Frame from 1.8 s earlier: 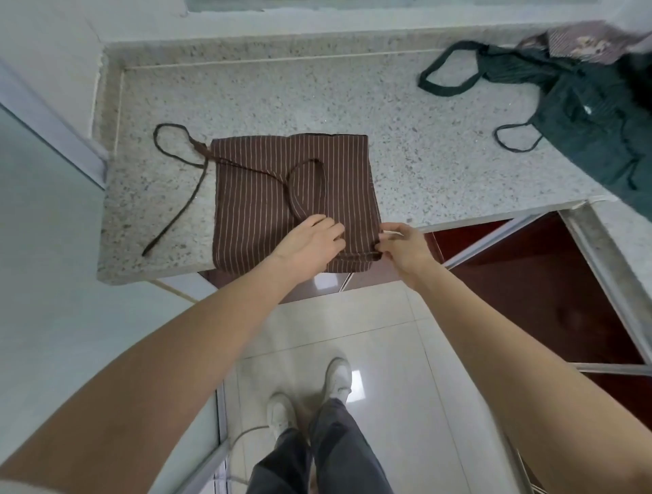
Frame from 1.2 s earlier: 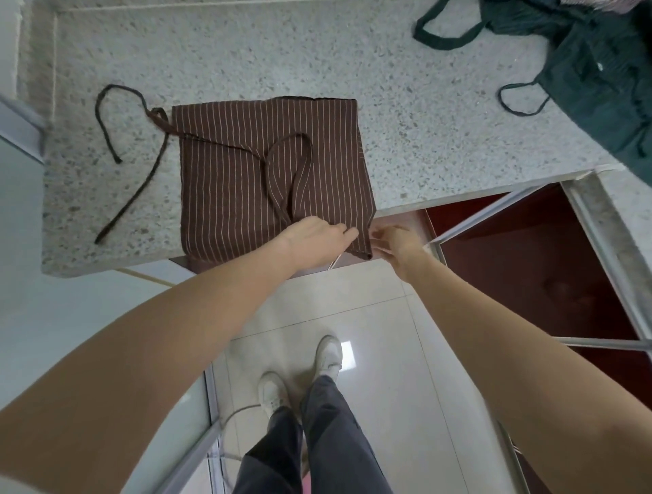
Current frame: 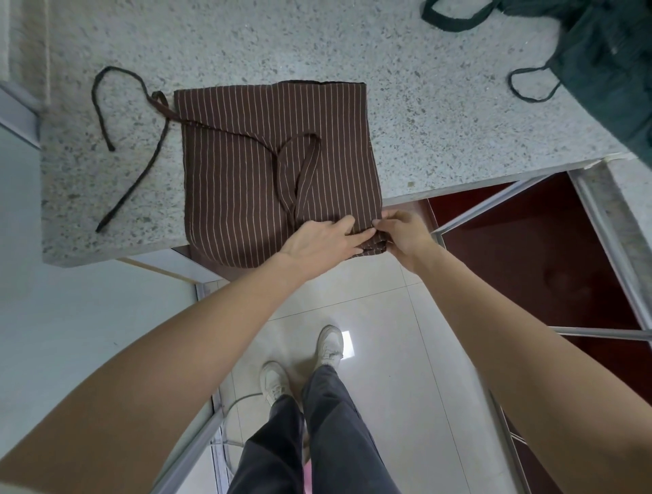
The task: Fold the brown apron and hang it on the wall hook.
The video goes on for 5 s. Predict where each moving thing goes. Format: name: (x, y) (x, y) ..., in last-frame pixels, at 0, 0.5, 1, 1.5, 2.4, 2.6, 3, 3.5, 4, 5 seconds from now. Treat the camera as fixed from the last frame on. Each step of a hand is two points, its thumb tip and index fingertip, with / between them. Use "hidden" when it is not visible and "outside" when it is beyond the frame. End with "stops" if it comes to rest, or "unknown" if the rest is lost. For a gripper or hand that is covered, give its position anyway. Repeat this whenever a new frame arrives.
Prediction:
brown striped apron: (280, 171) (281, 171) (279, 169) (280, 170) (278, 162) (279, 162) (281, 160) (285, 161) (285, 160) (288, 156)
left hand: (361, 245)/(373, 228) (320, 208)/(297, 151) (301, 210)/(289, 146) (274, 250)/(267, 261) (311, 217)/(314, 148) (311, 215)/(315, 143) (315, 185)/(309, 131) (328, 182)/(314, 113) (319, 172)/(302, 93) (327, 177)/(306, 135)
right hand: (374, 224)/(377, 220) (379, 239)/(376, 218) (379, 224)/(364, 177) (350, 221)/(359, 178) (362, 188)/(361, 171) (355, 152)/(374, 148) (359, 138)/(363, 144) (362, 130)/(364, 132) (350, 114)/(361, 69) (386, 189)/(391, 187)

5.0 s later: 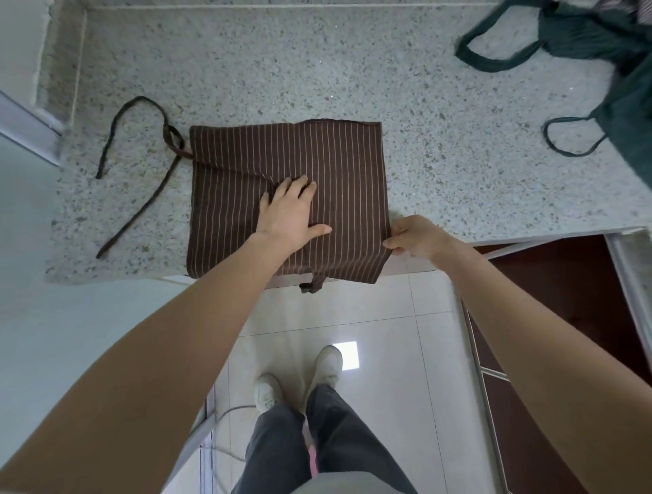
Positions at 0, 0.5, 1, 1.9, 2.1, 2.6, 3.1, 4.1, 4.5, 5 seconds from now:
brown striped apron: (290, 200) (290, 203) (293, 202) (284, 198) (283, 197) (293, 196) (343, 198) (341, 201) (339, 201) (334, 203)
left hand: (329, 223)/(313, 177) (333, 260)/(315, 185) (263, 205)/(256, 183) (195, 118)/(198, 126) (209, 128)/(206, 137) (253, 112)/(252, 106) (375, 147)/(355, 134) (344, 183)/(336, 138) (348, 177)/(341, 155) (304, 239)/(292, 239)
right hand: (390, 243)/(393, 245) (389, 240)/(397, 202) (332, 236)/(355, 186) (270, 192)/(242, 138) (271, 191)/(243, 140) (334, 168)/(347, 151) (379, 129)/(363, 151) (377, 138)/(379, 149) (352, 170)/(356, 179) (334, 182)/(352, 182)

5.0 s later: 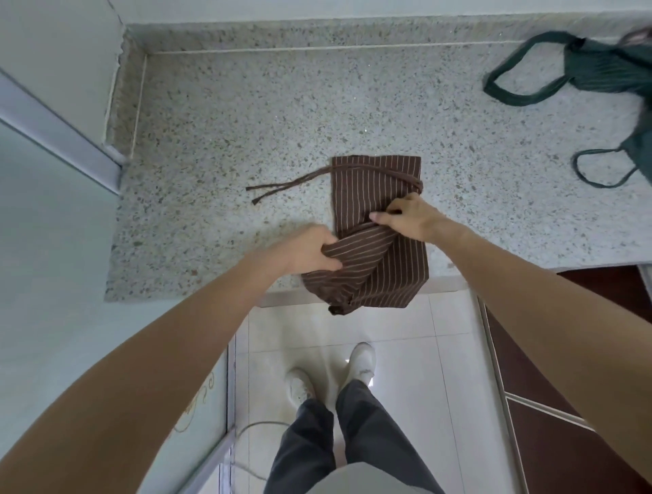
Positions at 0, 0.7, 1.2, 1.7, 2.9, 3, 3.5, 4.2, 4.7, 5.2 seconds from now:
brown striped apron: (372, 234) (376, 243) (380, 244) (384, 258) (391, 252) (389, 252) (382, 244) (382, 244) (383, 254) (385, 255)
left hand: (343, 268)/(333, 268) (342, 277)/(352, 283) (340, 306)/(339, 288) (369, 331)/(378, 321) (362, 293)/(370, 253) (360, 296)/(370, 255) (372, 268)/(360, 222) (343, 299)/(339, 294) (360, 321)/(349, 302) (372, 325)/(355, 302)
right hand: (371, 214)/(386, 212) (396, 307)/(399, 249) (399, 294)/(396, 248) (437, 278)/(436, 271) (434, 264)/(432, 272) (439, 272)/(436, 264) (403, 270)/(412, 230) (402, 310)/(403, 257) stops

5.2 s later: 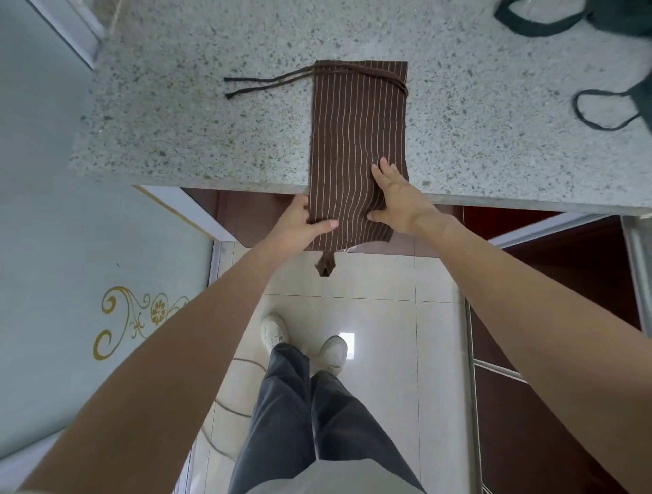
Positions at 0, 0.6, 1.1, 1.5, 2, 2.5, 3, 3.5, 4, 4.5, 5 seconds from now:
brown striped apron: (358, 155) (358, 144) (360, 142) (361, 136) (360, 136) (360, 135) (365, 140) (363, 155) (373, 163) (379, 179) (382, 167)
left hand: (335, 223)/(322, 203) (345, 154)/(347, 107) (358, 149)/(359, 79) (357, 146)/(365, 63) (359, 148)/(364, 67) (362, 108)/(355, 59) (355, 91)/(379, 71) (352, 134)/(368, 121) (364, 128)/(371, 119) (381, 198)/(384, 192) (386, 195)/(379, 188)
right hand: (370, 214)/(376, 161) (368, 154)/(374, 123) (388, 90)/(390, 82) (468, 59)/(459, 58) (393, 99)/(394, 84) (392, 77)/(387, 95) (433, 50)/(400, 82) (419, 164)/(416, 174) (395, 187)/(395, 200) (426, 175)/(397, 187) (423, 130)/(393, 150)

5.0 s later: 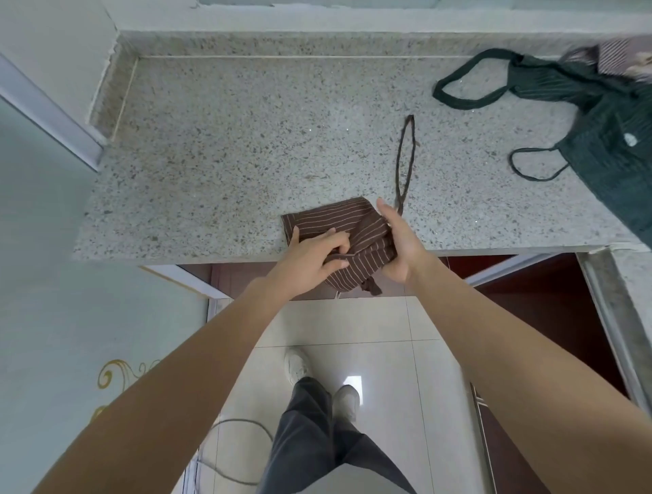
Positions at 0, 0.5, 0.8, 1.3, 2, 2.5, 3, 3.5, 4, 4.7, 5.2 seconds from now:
left hand: (348, 263)/(341, 258) (310, 202)/(318, 220) (323, 225)/(309, 201) (319, 234)/(308, 202) (316, 235)/(311, 206) (320, 226)/(286, 201) (330, 251)/(308, 201) (329, 262)/(304, 197) (315, 216)/(302, 208) (302, 232)/(316, 212) (304, 220)/(313, 223)
right hand: (372, 207)/(351, 223) (371, 230)/(366, 225) (385, 232)/(405, 219) (374, 196)/(377, 210) (369, 213)/(375, 198) (365, 216)/(361, 191) (358, 235)/(373, 188) (369, 261)/(363, 202) (357, 267)/(361, 202) (393, 179)/(373, 202) (361, 249)/(352, 215)

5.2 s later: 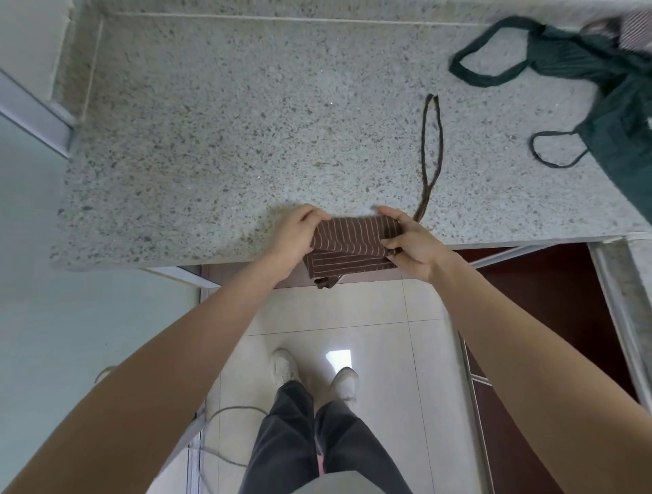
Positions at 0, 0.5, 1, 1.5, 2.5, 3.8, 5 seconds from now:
brown striped apron: (352, 244) (356, 238) (350, 239) (349, 239) (351, 234) (394, 235) (381, 179)
left hand: (322, 218)/(332, 221) (323, 238)/(328, 209) (330, 246)/(325, 204) (328, 246)/(323, 201) (348, 239)/(323, 205) (409, 240)/(386, 223) (398, 191)/(391, 177)
right hand: (383, 247)/(373, 209) (382, 247)/(371, 212) (376, 244)/(369, 201) (352, 247)/(350, 215) (358, 244)/(349, 217) (392, 215)/(393, 227) (403, 157)/(405, 172)

